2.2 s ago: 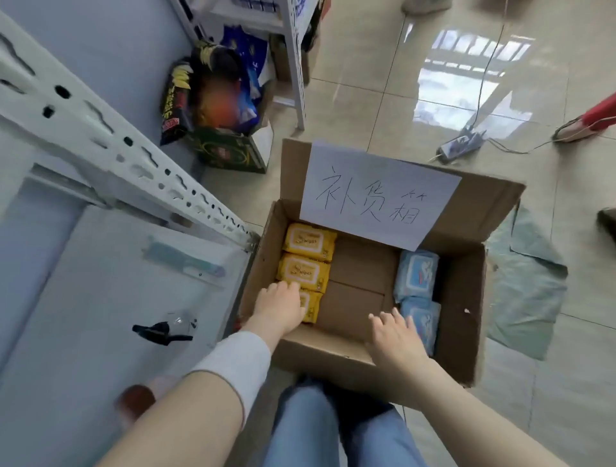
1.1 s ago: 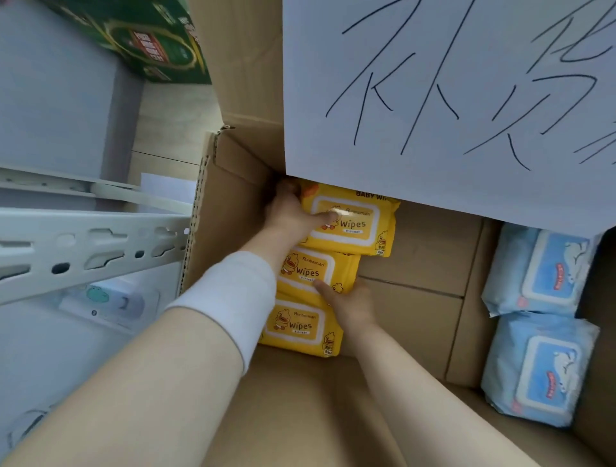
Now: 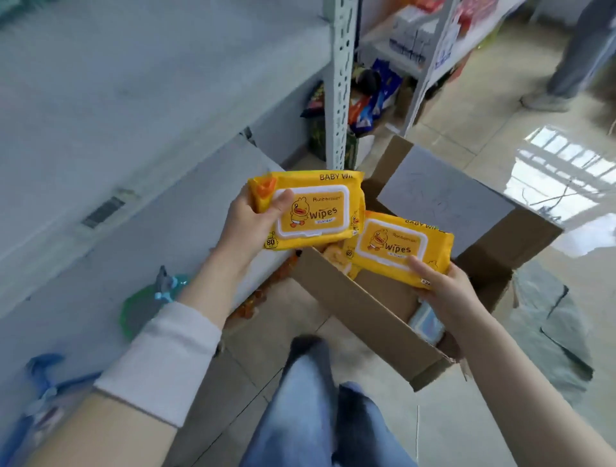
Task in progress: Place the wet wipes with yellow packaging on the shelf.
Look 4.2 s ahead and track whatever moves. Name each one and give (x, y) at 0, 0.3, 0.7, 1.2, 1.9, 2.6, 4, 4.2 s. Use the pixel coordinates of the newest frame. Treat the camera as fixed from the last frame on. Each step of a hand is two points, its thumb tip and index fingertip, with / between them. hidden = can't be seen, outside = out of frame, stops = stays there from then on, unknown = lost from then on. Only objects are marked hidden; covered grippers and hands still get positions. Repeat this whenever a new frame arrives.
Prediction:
yellow baby wipes pack: (310, 209) outside outside outside outside stops
yellow baby wipes pack: (397, 247) (241, 226) outside outside outside stops
yellow baby wipes pack: hidden hidden hidden hidden hidden (292, 249) (371, 242) (370, 243)
left hand: (292, 188)/(286, 184) outside outside outside outside (279, 128)/(282, 93) (376, 234)/(358, 217) (376, 234)/(359, 221)
right hand: (409, 255)/(409, 250) (239, 256)/(252, 234) outside outside outside (370, 154)/(391, 120) (344, 261)/(358, 273) (341, 257)/(344, 269)

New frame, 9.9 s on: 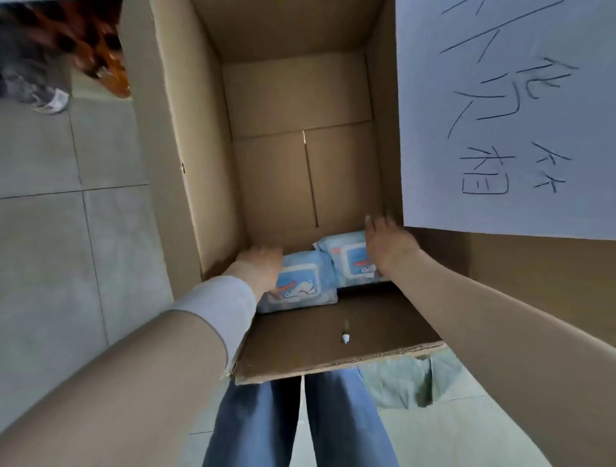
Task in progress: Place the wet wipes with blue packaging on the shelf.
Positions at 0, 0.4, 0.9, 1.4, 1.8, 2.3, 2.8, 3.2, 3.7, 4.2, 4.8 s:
blue wet wipes pack: (296, 281) (294, 282) (277, 206) (303, 136) (298, 132) hidden hidden hidden hidden hidden hidden
blue wet wipes pack: (352, 258) (360, 259) (352, 250) (326, 244) (317, 244) (252, 225) hidden hidden hidden hidden hidden
left hand: (283, 296)/(273, 260) (281, 302)/(271, 270) (279, 210)/(266, 182) (296, 121)/(277, 120) (297, 115)/(267, 111) unknown
right hand: (375, 251)/(371, 211) (380, 271)/(373, 229) (363, 265)/(363, 221) (331, 241)/(353, 213) (317, 242)/(327, 234) (250, 262)/(260, 190) unknown

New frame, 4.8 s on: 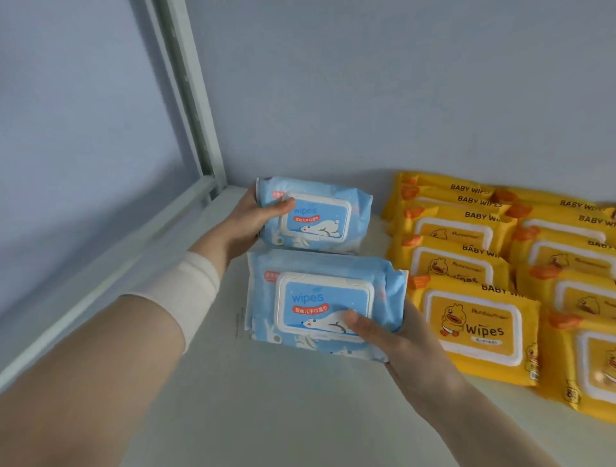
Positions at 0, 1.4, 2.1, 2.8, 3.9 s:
yellow baby wipes pack: (450, 267) (450, 267) (450, 267) (450, 267) (468, 233)
yellow baby wipes pack: (474, 329) (474, 329) (474, 329) (477, 332) (457, 276)
blue wet wipes pack: (314, 216) (343, 172) (352, 175) stops
blue wet wipes pack: (325, 304) (334, 210) stops
left hand: (298, 203)/(292, 193) (310, 217)/(315, 157) (309, 211)/(335, 164) (423, 330)/(414, 253) (411, 270)/(441, 205)
right hand: (346, 319)/(346, 275) (359, 233)/(389, 187) (380, 195)/(395, 148) (520, 369)/(523, 303) (472, 287)/(526, 259)

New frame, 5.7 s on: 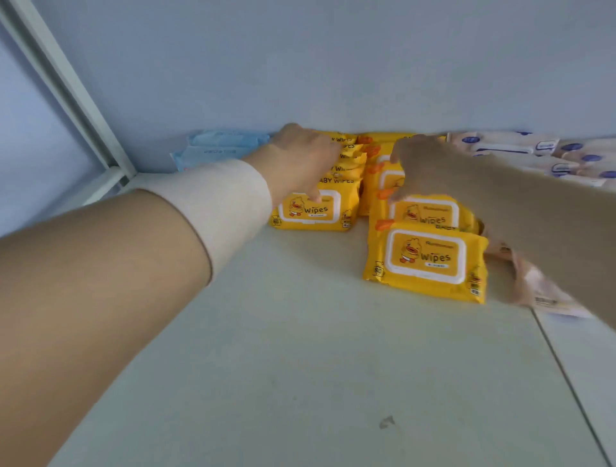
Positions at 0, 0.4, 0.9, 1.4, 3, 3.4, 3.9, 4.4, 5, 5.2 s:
yellow baby wipes pack: (426, 214) (426, 214) (430, 186) (427, 169) (423, 167) (420, 169) (479, 171) stops
yellow baby wipes pack: (426, 260) (424, 257) (418, 228) (405, 208) (407, 203) (406, 203) (459, 203) stops
pink baby wipes pack: (549, 289) (549, 289) (549, 289) (549, 289) (549, 289) (549, 289) (549, 289) (542, 270) (505, 239) (502, 232)
left hand: (319, 199)/(325, 154) (391, 251)/(391, 198) (399, 241)/(407, 180) (385, 224)/(399, 156) (376, 207)/(391, 150) (375, 206)/(388, 150) unknown

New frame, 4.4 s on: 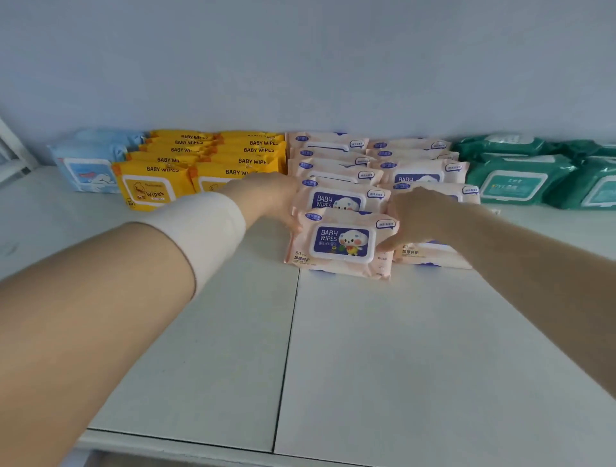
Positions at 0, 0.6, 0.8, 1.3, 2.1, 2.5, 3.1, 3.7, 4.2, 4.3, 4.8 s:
pink baby wipes pack: (342, 243) (324, 215) (324, 209) (321, 197) (323, 199) (322, 197) (320, 197) (317, 195) (316, 196) (317, 187) (317, 187)
pink baby wipes pack: (438, 246) (438, 246) (438, 246) (438, 246) (438, 246) (438, 246) (438, 246) (438, 246) (438, 246) (438, 246) (445, 235)
left hand: (307, 234)/(307, 191) (305, 228)/(313, 163) (306, 222)/(319, 158) (304, 208)/(309, 145) (306, 202)/(311, 146) (305, 202)/(312, 153) (306, 204)/(315, 160) (300, 200)/(310, 157) (300, 197)/(301, 159) (314, 175)/(317, 140) (415, 235)/(403, 196)
right hand: (369, 253)/(391, 226) (341, 233)/(357, 181) (345, 220)/(356, 177) (334, 212)/(371, 161) (334, 214)/(368, 190) (335, 212)/(362, 196) (329, 209)/(359, 189) (338, 209)/(356, 195) (347, 193)/(368, 184) unknown

